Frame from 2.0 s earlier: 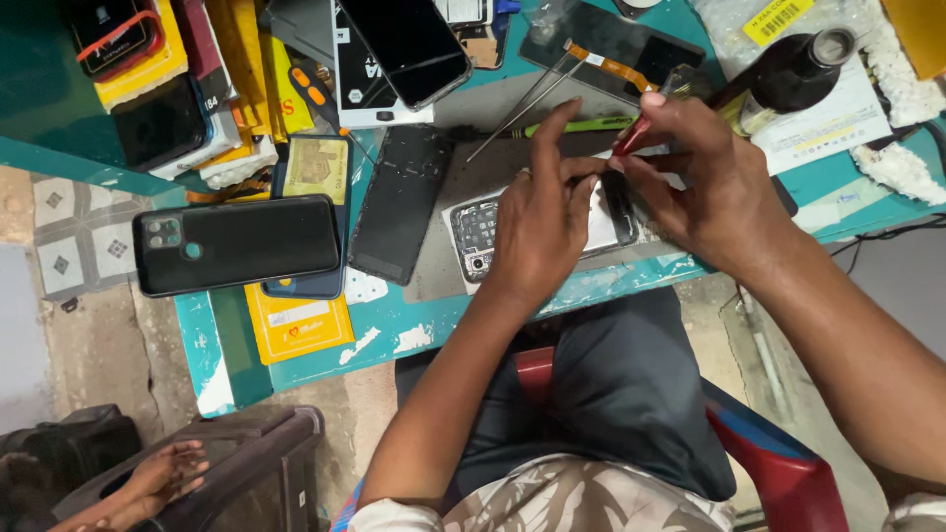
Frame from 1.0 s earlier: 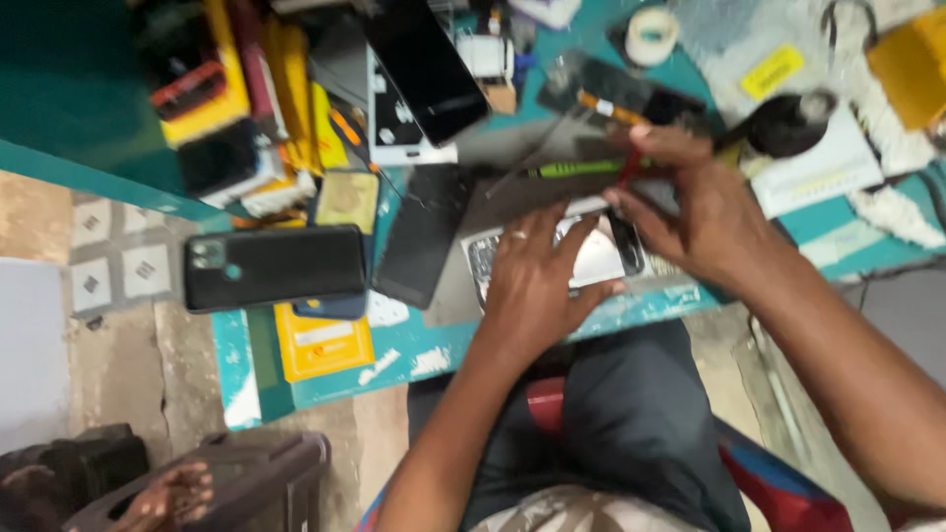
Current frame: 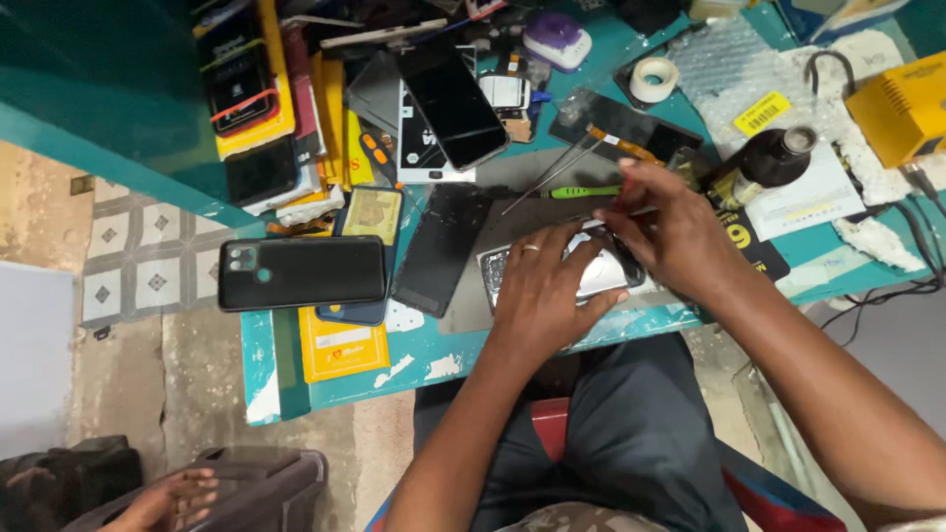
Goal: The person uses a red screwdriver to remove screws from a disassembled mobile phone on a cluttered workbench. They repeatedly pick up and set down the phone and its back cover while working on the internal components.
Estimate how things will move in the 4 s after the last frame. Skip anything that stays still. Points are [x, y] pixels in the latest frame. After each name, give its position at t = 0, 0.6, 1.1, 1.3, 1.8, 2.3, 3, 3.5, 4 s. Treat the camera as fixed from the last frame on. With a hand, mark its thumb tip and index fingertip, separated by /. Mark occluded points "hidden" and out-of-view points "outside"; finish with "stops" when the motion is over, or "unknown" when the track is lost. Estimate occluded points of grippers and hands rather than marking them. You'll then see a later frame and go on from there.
red screwdriver: [622, 194] [621, 191] [625, 203] [622, 199] [640, 194] [697, 195] [701, 219] [719, 232] [701, 207]
left hand: [624, 298]/[597, 245] [622, 296]/[597, 235] [571, 275]/[553, 225] [434, 237]/[427, 225] [440, 235]/[439, 238] [543, 242]/[520, 234] [588, 257]/[563, 230] [599, 266]/[570, 239] [608, 265]/[575, 238]
right hand: [610, 221]/[631, 157] [609, 217]/[630, 156] [611, 220]/[630, 169] [613, 226]/[631, 171] [624, 222]/[664, 162] [651, 229]/[760, 158] [647, 255]/[768, 189] [657, 253]/[802, 203] [656, 245]/[766, 160]

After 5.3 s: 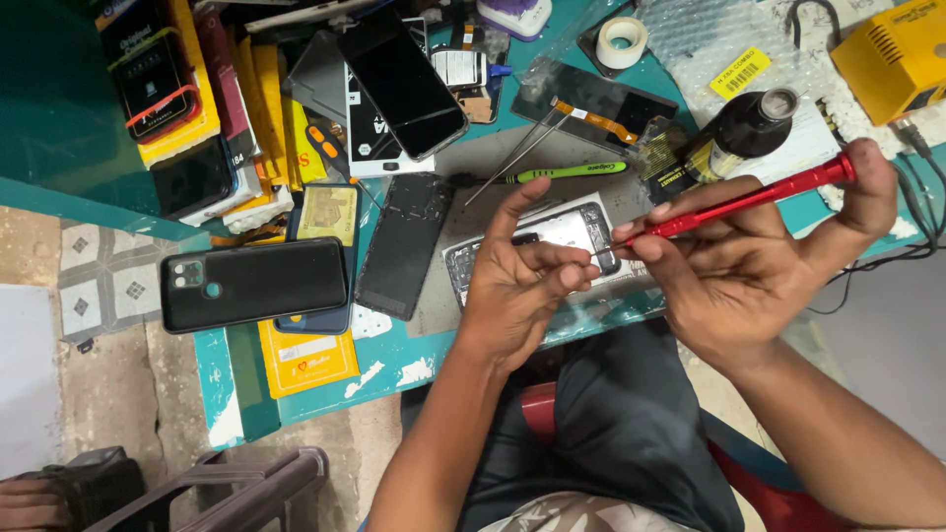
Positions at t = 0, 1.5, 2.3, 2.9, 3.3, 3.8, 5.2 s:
red screwdriver: [732, 207] [702, 171] [678, 154] [615, 184] [612, 184] [620, 179] [599, 156]
left hand: [578, 269]/[544, 186] [583, 240]/[552, 196] [588, 222]/[546, 167] [573, 226]/[556, 137] [573, 226]/[549, 136] [575, 224]/[542, 136] [601, 278]/[564, 218]
right hand: [649, 236]/[799, 182] [628, 208]/[772, 134] [621, 193]/[743, 113] [608, 209]/[631, 155] [607, 208]/[628, 153] [613, 205]/[637, 148] [584, 193]/[612, 137]

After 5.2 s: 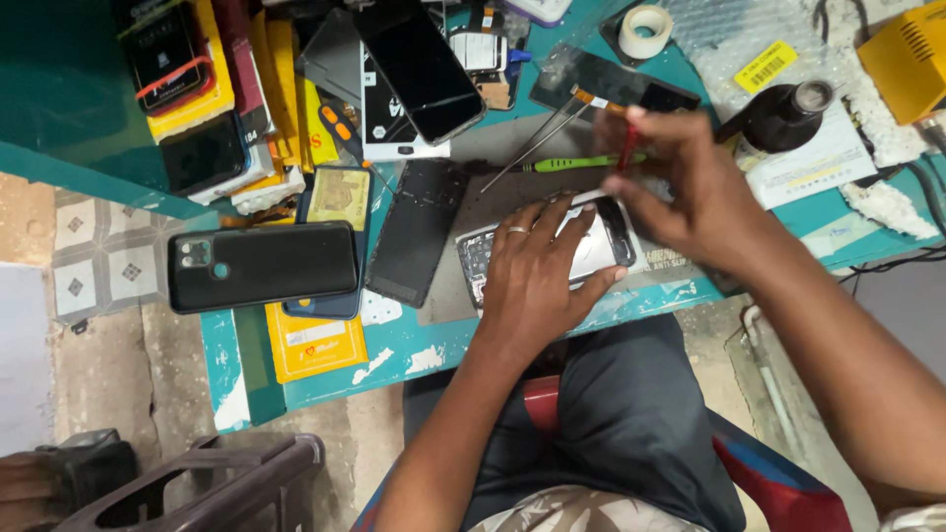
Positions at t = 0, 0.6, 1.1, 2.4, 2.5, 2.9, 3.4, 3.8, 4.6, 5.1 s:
red screwdriver: [628, 145] [629, 158] [734, 153] [735, 187] [737, 186] [737, 191] [742, 177] [729, 189] [722, 212] [655, 202]
left hand: [622, 271]/[586, 209] [620, 271]/[584, 210] [495, 229]/[468, 184] [394, 200]/[392, 187] [387, 202]/[383, 193] [412, 225]/[401, 218] [520, 256]/[501, 252] [602, 259]/[584, 225] [620, 255]/[594, 213] [615, 235]/[612, 169]
right hand: [610, 183]/[645, 125] [621, 184]/[642, 125] [682, 182]/[788, 144] [698, 223]/[814, 156] [701, 224]/[818, 158] [701, 229]/[807, 175] [695, 216]/[836, 148] [677, 226]/[819, 155] [664, 238]/[782, 169] [644, 223]/[680, 179]

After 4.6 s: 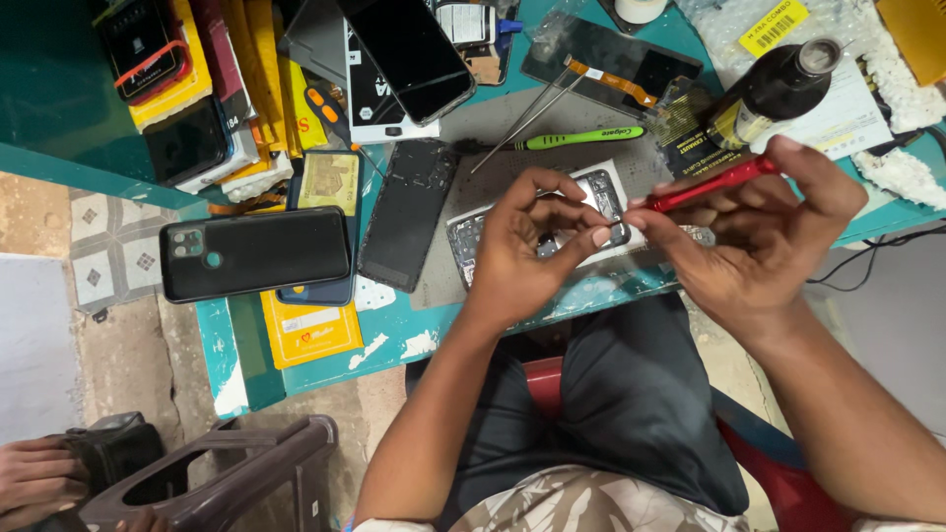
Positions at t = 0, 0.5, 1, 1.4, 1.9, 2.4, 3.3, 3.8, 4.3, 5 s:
red screwdriver: [707, 185] [642, 178] [639, 174] [643, 170] [644, 171] [634, 166] [635, 158] [738, 144] [755, 303] [715, 310]
left hand: [608, 234]/[581, 191] [605, 214]/[599, 145] [594, 211]/[582, 135] [594, 212]/[577, 133] [595, 218]/[578, 131] [376, 197]/[374, 183] [408, 197]/[403, 192] [550, 276]/[512, 248] [631, 354]/[596, 310] [641, 338]/[601, 308]
right hand: [651, 215]/[764, 136] [634, 201]/[664, 152] [625, 196]/[661, 146] [629, 197]/[665, 143] [620, 193]/[652, 130] [628, 197]/[654, 129] [626, 194]/[659, 130] [692, 176]/[827, 129] [699, 320]/[845, 275] [682, 338]/[772, 287]

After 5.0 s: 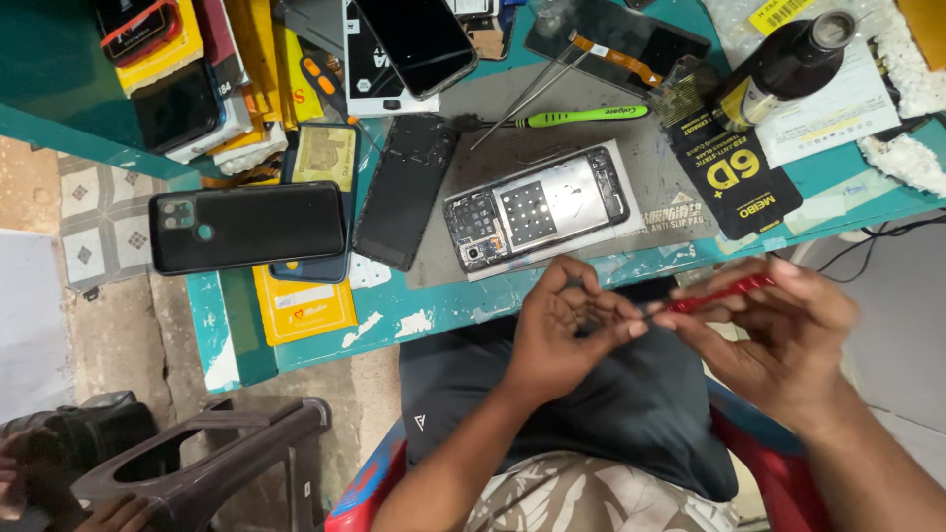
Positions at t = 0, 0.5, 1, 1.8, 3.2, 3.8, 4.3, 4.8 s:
red screwdriver: [715, 294] [658, 180] [639, 179] [642, 165] [694, 145] [769, 273] [756, 231] [667, 205]
left hand: [638, 323]/[599, 292] [605, 216]/[583, 156] [597, 216]/[575, 149] [364, 169]/[366, 162] [522, 246]/[495, 223] [627, 309]/[594, 269] [633, 276]/[591, 228] [610, 235]/[595, 164]
right hand: [680, 323]/[775, 270] [637, 206]/[688, 147] [626, 200]/[658, 146] [620, 189]/[666, 124] [663, 174]/[768, 101] [710, 296]/[873, 254] [709, 267]/[853, 206] [648, 228]/[700, 183]

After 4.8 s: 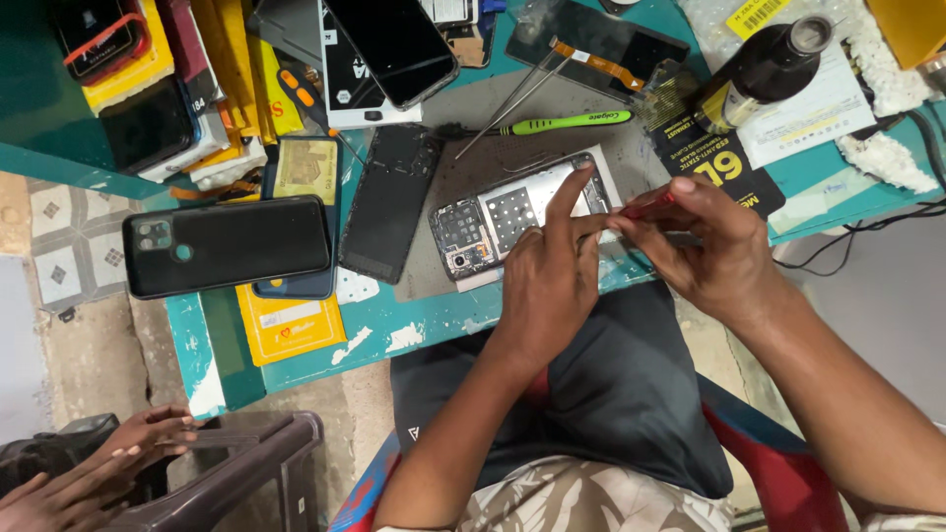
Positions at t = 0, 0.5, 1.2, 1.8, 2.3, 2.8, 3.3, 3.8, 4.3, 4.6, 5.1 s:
red screwdriver: [650, 205] [645, 210] [627, 198] [636, 196] [637, 196] [612, 198] [659, 267] [687, 244] [726, 232] [672, 305] [684, 359]
left hand: [595, 237]/[577, 167] [591, 235]/[569, 165] [578, 245]/[559, 208] [576, 246]/[557, 209] [577, 244]/[557, 206] [570, 239]/[550, 199] [404, 146]/[397, 141] [402, 142]/[411, 148] [419, 245]/[387, 285] [543, 367]/[518, 354] [572, 396]/[550, 370]
right hand: [632, 228]/[683, 183] [627, 230]/[670, 187] [620, 226]/[635, 167] [610, 221]/[646, 162] [618, 216]/[656, 165] [612, 213]/[622, 160] [653, 315]/[691, 180] [678, 282]/[728, 157] [701, 271]/[789, 181] [638, 335]/[745, 257] [633, 373]/[767, 337]

